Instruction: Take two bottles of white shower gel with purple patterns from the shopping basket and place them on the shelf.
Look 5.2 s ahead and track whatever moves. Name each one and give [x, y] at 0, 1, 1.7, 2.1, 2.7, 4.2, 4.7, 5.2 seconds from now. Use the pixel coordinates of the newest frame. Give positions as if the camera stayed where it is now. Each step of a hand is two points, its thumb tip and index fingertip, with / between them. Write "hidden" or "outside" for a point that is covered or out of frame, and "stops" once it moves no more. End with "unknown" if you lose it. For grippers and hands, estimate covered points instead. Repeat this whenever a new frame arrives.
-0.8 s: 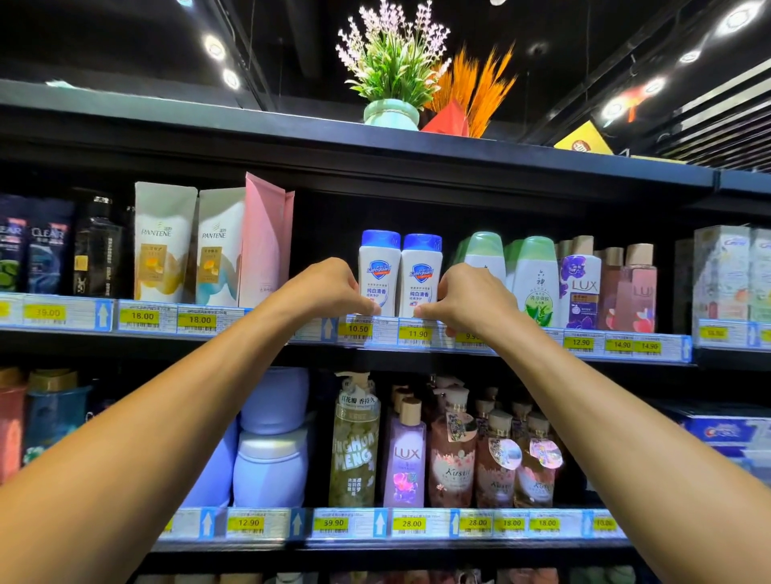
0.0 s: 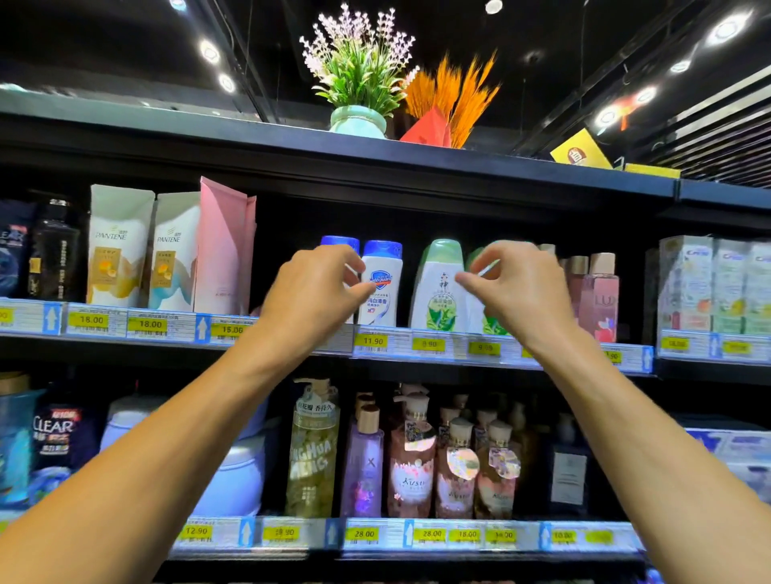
left hand: [381, 281]/[367, 270] [445, 324]/[422, 309] [445, 324]/[428, 312] [486, 300]/[465, 286] [553, 325]/[526, 319] [554, 329]/[536, 324] [584, 352]/[571, 341] [473, 497]/[450, 484]
right hand: [461, 274]/[479, 274] [486, 323]/[514, 310] [481, 323]/[511, 313] [579, 291]/[592, 289] [600, 333]/[622, 331] [580, 337]/[607, 329] [637, 340]/[642, 341] [519, 497]/[526, 472]

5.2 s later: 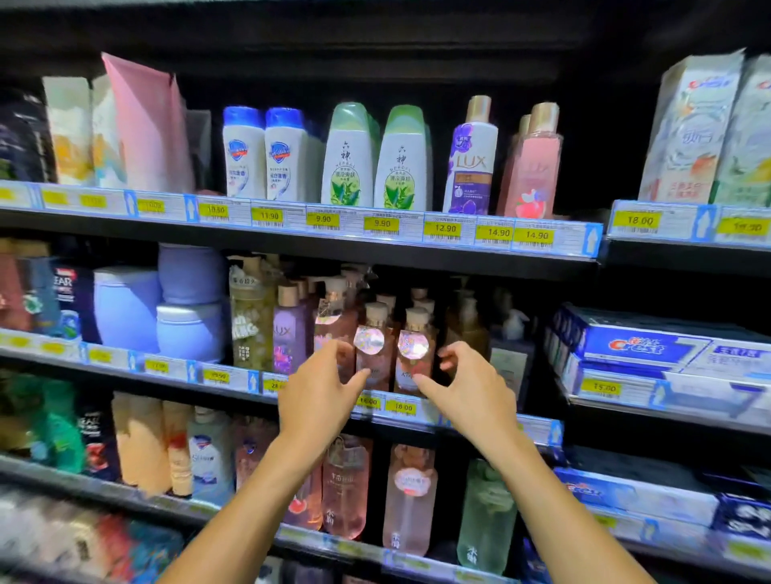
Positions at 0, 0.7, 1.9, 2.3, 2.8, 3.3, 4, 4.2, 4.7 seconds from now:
left hand: [369, 368]/[351, 355] [378, 369]/[359, 362] [291, 349]/[278, 346] [287, 356]/[269, 352] [291, 357]/[274, 352] [291, 355]/[270, 346] [230, 341]/[213, 323] [242, 345]/[224, 334] [249, 345]/[233, 336]
right hand: [414, 375]/[438, 357] [404, 374]/[431, 373] [388, 349]/[396, 354] [316, 359]/[347, 362] [317, 358]/[342, 370] [318, 356]/[342, 369] [289, 353]/[304, 369] [276, 347]/[291, 368] [282, 354]/[297, 370]

